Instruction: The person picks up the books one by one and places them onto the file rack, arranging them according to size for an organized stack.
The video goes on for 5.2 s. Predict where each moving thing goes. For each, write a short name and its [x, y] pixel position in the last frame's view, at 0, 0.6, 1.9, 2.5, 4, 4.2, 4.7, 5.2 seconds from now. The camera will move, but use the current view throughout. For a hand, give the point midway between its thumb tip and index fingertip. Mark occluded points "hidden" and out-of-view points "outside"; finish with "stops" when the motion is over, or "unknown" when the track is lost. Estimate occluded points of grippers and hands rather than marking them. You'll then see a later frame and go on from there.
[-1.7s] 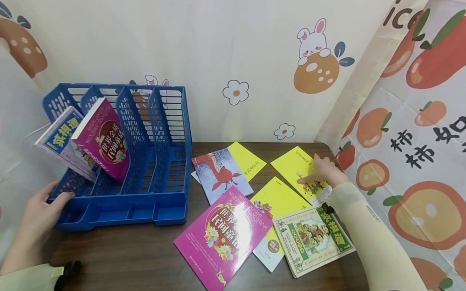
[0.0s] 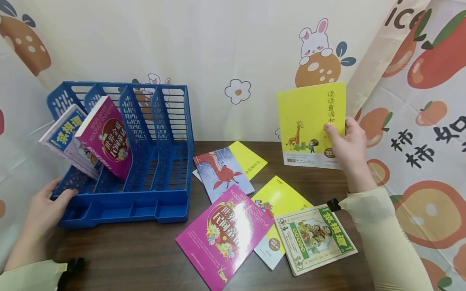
yellow book with giraffe cover: [312, 126] [270, 135] [193, 159] [174, 165] [95, 138] [73, 134] [89, 123] [136, 132]
left hand: [65, 183] [64, 183] [88, 176] [160, 173] [89, 150] [71, 146] [90, 141] [134, 150]
right hand: [331, 120] [285, 130] [214, 150] [198, 155] [181, 167] [180, 170] stops

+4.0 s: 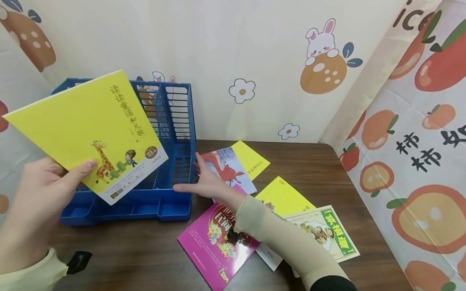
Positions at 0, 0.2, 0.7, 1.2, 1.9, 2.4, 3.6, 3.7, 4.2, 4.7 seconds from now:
yellow book with giraffe cover: [98, 136] [76, 131] [91, 120] [139, 130] [140, 136] [138, 140] [138, 135] stops
left hand: [92, 148] [74, 143] [93, 139] [137, 148] [135, 152] [130, 155] [130, 150] [130, 151] [77, 156] [59, 172]

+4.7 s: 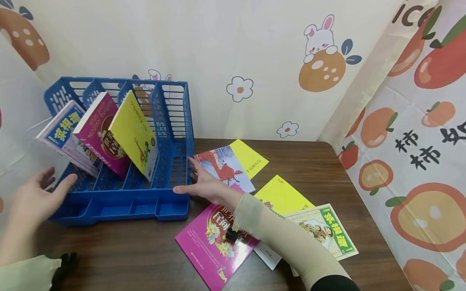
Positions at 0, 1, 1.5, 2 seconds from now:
left hand: [54, 173] [65, 178] stops

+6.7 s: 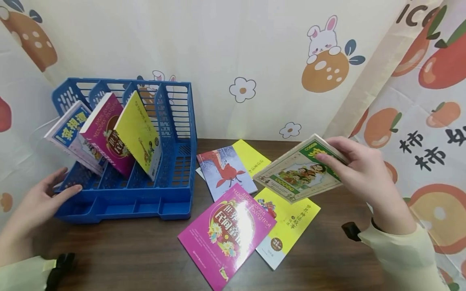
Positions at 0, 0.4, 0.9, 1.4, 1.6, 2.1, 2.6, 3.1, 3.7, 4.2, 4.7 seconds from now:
cream and green illustrated book: [302, 169] [269, 163] [228, 174] [211, 183] [206, 185] [204, 186] [168, 173] [92, 152] [27, 148] [41, 127] [69, 121]
left hand: [65, 176] [70, 167] [163, 172] [203, 184] [204, 186] [201, 187] [164, 173] [92, 152] outside [29, 128] [70, 128]
right hand: [317, 153] [280, 149] [231, 159] [207, 169] [202, 171] [203, 169] [213, 161] [191, 171] [181, 171] stops

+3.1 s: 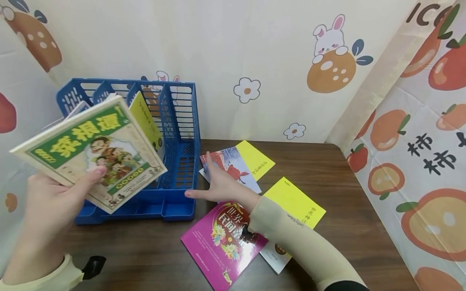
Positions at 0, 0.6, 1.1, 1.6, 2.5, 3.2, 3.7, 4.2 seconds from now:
cream and green illustrated book: [96, 154] [32, 150] [45, 128] [73, 122] [74, 123] [79, 129] stops
left hand: [96, 154] outside [34, 129] [74, 129] [81, 132] unknown
right hand: [195, 172] [185, 172] stops

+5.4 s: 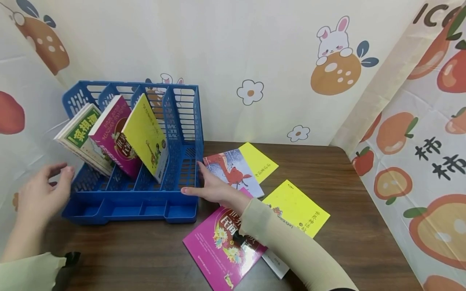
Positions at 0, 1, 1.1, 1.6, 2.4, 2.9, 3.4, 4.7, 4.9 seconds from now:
yellow book with colorful illustration: [291, 216] [291, 216] [291, 216] [291, 216] [291, 216] [291, 216] [291, 216] [294, 224] [294, 225]
left hand: [59, 166] [80, 177] stops

